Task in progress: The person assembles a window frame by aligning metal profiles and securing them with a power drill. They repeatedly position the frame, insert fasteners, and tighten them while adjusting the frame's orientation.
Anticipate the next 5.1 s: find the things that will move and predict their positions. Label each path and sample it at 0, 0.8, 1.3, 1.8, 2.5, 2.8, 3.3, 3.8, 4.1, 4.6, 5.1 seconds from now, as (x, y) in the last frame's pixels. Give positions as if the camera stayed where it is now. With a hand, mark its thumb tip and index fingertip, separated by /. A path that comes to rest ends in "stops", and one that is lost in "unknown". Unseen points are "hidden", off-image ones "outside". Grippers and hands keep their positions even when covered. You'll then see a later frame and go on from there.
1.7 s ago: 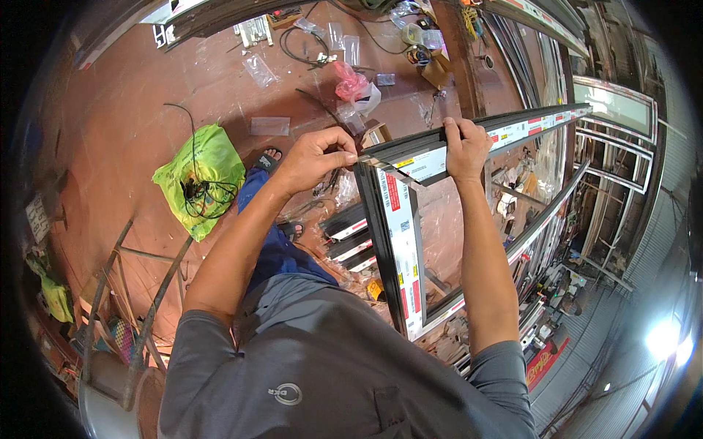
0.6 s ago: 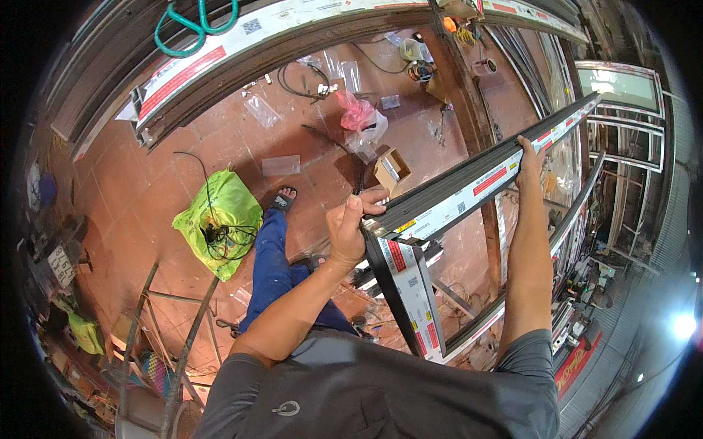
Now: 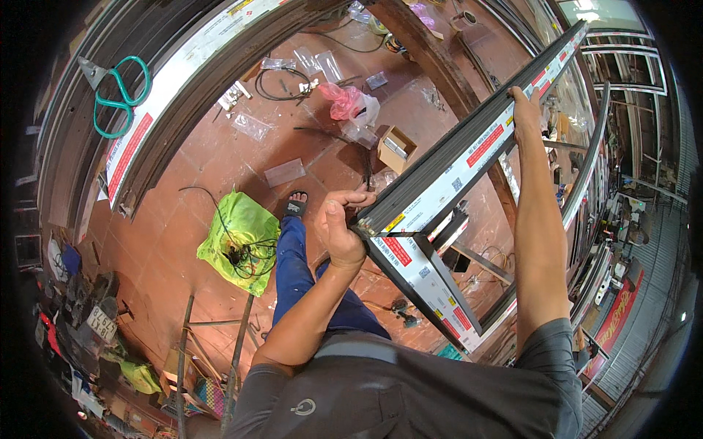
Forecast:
aluminium window frame with white labels: (505, 209) (518, 199) (505, 197) (524, 203) (542, 206) (541, 227) (533, 253) (527, 237) (525, 242) (511, 146) (532, 253)
left hand: (324, 201)/(359, 197) (321, 194)/(358, 203) (306, 196)/(352, 214) (336, 188)/(363, 187) (364, 213)/(355, 194) (395, 161)/(404, 115) (552, 233)/(553, 204) (554, 209)/(550, 193) (557, 216)/(553, 201) (559, 210)/(550, 198) (547, 227)/(550, 201)
right hand: (510, 89)/(529, 89) (507, 92)/(534, 98) (515, 86)/(530, 97) (518, 105)/(527, 105) (445, 364)/(437, 347) (452, 343)/(454, 329) (448, 341)/(451, 324) (459, 330)/(454, 333) (458, 330)/(453, 332) (423, 343)/(434, 324) (437, 339)/(448, 315)

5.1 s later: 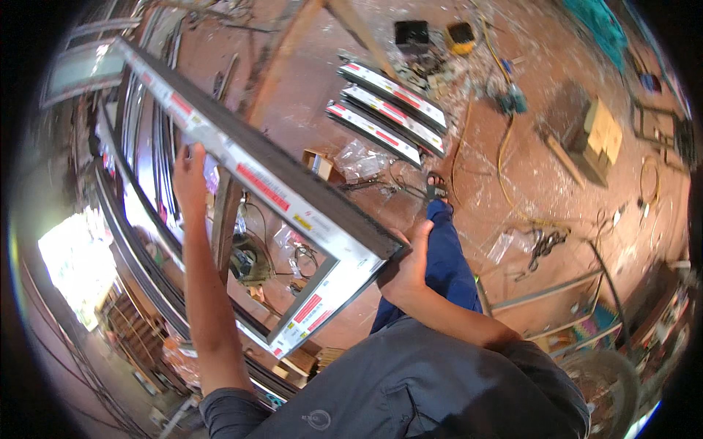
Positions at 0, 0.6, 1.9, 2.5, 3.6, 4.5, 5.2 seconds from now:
aluminium window frame with white labels: (220, 214) (201, 246) (207, 295) (211, 277) (206, 243) (205, 220) (223, 198)
left hand: (201, 147)/(190, 150) (286, 346)/(289, 323) (319, 327)/(315, 320) (298, 319)/(282, 309) (289, 327)/(295, 321) (293, 333)/(295, 330) (296, 327)/(301, 322)
right hand: (432, 224)/(377, 228) (407, 191)/(381, 180) (215, 300)/(207, 293) (246, 324)/(243, 301) (233, 309)/(222, 300) (255, 316)/(238, 304) (257, 317)/(239, 306)

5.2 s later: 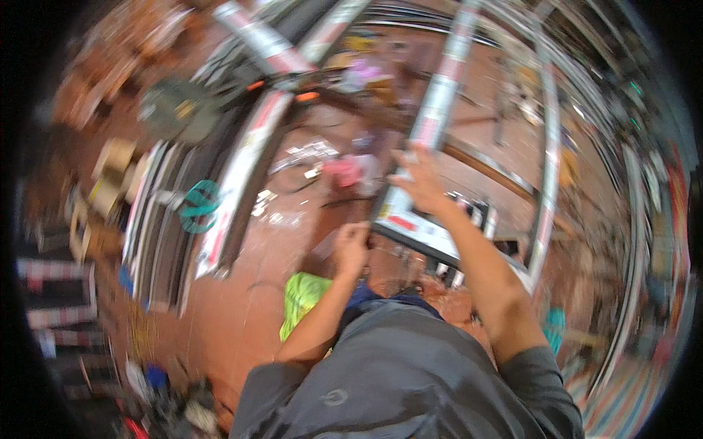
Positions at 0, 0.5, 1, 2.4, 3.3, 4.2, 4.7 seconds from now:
aluminium window frame with white labels: (483, 154) (550, 211) stops
teal cordless drill: hidden (489, 315) (489, 315) (489, 315) (475, 319) (521, 324) (561, 309)
small metal screws: hidden hidden hidden hidden hidden (557, 272) (607, 258)
left hand: (365, 225)/(368, 229) (320, 280)/(319, 283) (372, 260)/(367, 264) (516, 283)/(509, 280) (503, 271)/(501, 270) (557, 269)/(557, 271) (608, 255)/(607, 258)
right hand: (395, 181)/(399, 155) (439, 316)/(440, 318) (446, 365)/(441, 366) (487, 331)/(486, 329) (470, 324)/(473, 317) (519, 323)/(517, 319) (560, 305)/(561, 301)

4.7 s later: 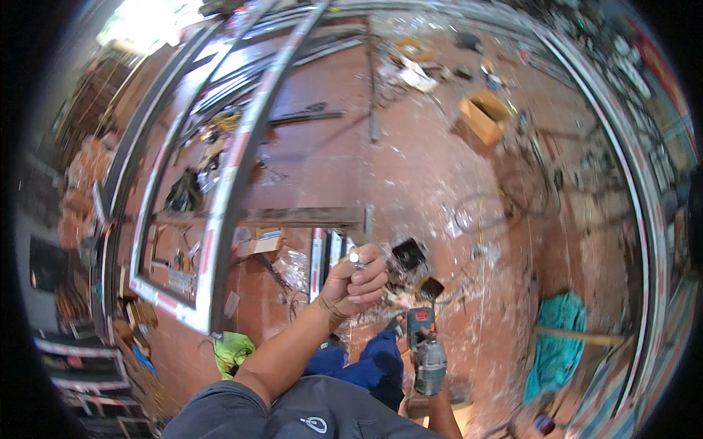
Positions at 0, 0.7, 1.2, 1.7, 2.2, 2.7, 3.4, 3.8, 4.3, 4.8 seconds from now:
aluminium window frame with white labels: (198, 170) (198, 170) (198, 170) (198, 170) (198, 170) (198, 170) (173, 259) stops
teal cordless drill: (426, 351) (319, 328) (321, 336) (301, 357) (291, 361) (273, 354) (265, 319) (262, 348) stops
small metal screws: (358, 261) (214, 313) (241, 333) (233, 348) (227, 338) hidden hidden hidden hidden hidden
left hand: (357, 254)/(357, 261) (208, 316)/(214, 314) (228, 334)/(238, 333) (219, 344)/(230, 346) (219, 335)/(229, 333) (193, 348)/(217, 349) (191, 329)/(217, 326) stops
right hand: (417, 345)/(418, 337) (300, 349)/(300, 332) (313, 356)/(303, 345) (299, 369)/(288, 353) (289, 370)/(280, 348) (272, 366)/(264, 342) (266, 340)/(256, 323) (262, 359)/(256, 343) (263, 357)/(255, 339) (263, 350)/(259, 338)

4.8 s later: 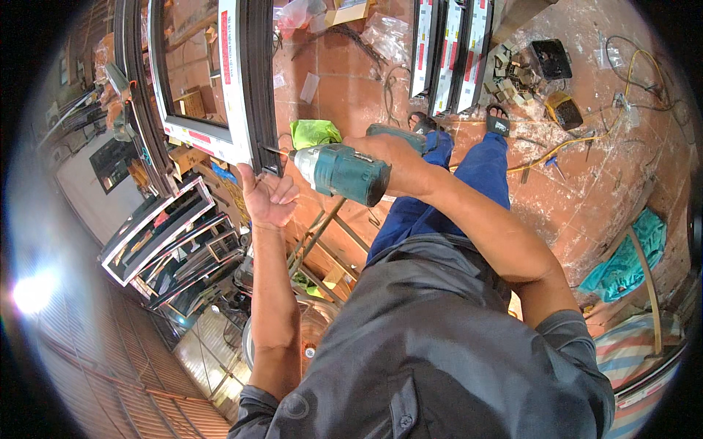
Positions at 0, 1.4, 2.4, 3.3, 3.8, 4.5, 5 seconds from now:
aluminium window frame with white labels: (201, 68) (186, 72) (188, 60) (183, 53) (180, 44) (187, 53) (200, 58)
teal cordless drill: (347, 171) (348, 154) (487, 129) (494, 97) (461, 118) (456, 131) (446, 155)
left hand: (235, 166)/(277, 149) (243, 157)/(278, 147) (339, 162)/(345, 161) (349, 149)/(355, 169) (343, 151)/(347, 161) (337, 154)/(345, 164) (323, 153)/(333, 163)
right hand: (349, 177)/(343, 156) (353, 160)/(340, 142) (477, 150)/(477, 125) (477, 125)/(481, 101) (444, 142)/(455, 104) (436, 149)/(453, 116) (436, 161)/(435, 151)

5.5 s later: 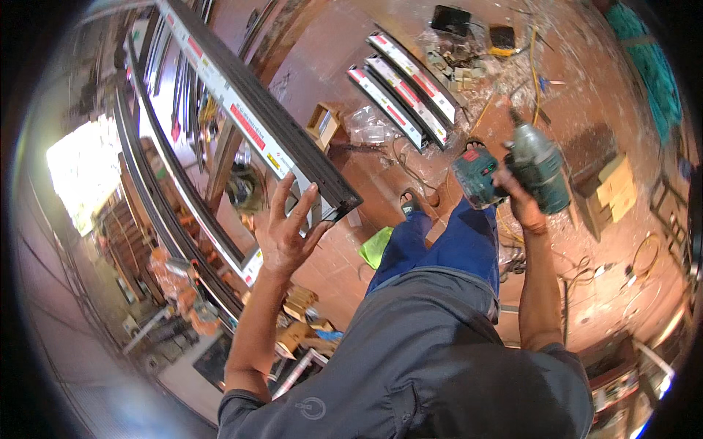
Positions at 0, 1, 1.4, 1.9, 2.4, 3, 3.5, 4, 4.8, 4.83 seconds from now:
aluminium window frame with white labels: (209, 148) (255, 215) (250, 210) (259, 207) (266, 203) (263, 200) (246, 188) (183, 199) (177, 289) (177, 291)
teal cordless drill: (522, 170) (351, 270) (347, 264) (372, 248) (361, 260) (358, 261) (365, 256) (426, 284) (296, 315) (292, 321)
left hand: (325, 224)/(313, 188) (366, 181)/(346, 158) (366, 170)/(332, 152) (372, 183)/(336, 156) (372, 182)/(334, 160) (375, 185)/(332, 166) (375, 183)/(333, 163) (285, 195)/(301, 196) (246, 328)/(241, 297) (244, 331)/(246, 299)
right hand: (498, 176)/(501, 149) (342, 274)/(356, 254) (337, 269)/(354, 244) (352, 269)/(360, 246) (353, 272)/(361, 249) (351, 270)/(359, 245) (361, 263)/(366, 241) (406, 316)/(427, 272) (274, 301)/(289, 312) (270, 307)/(288, 318)

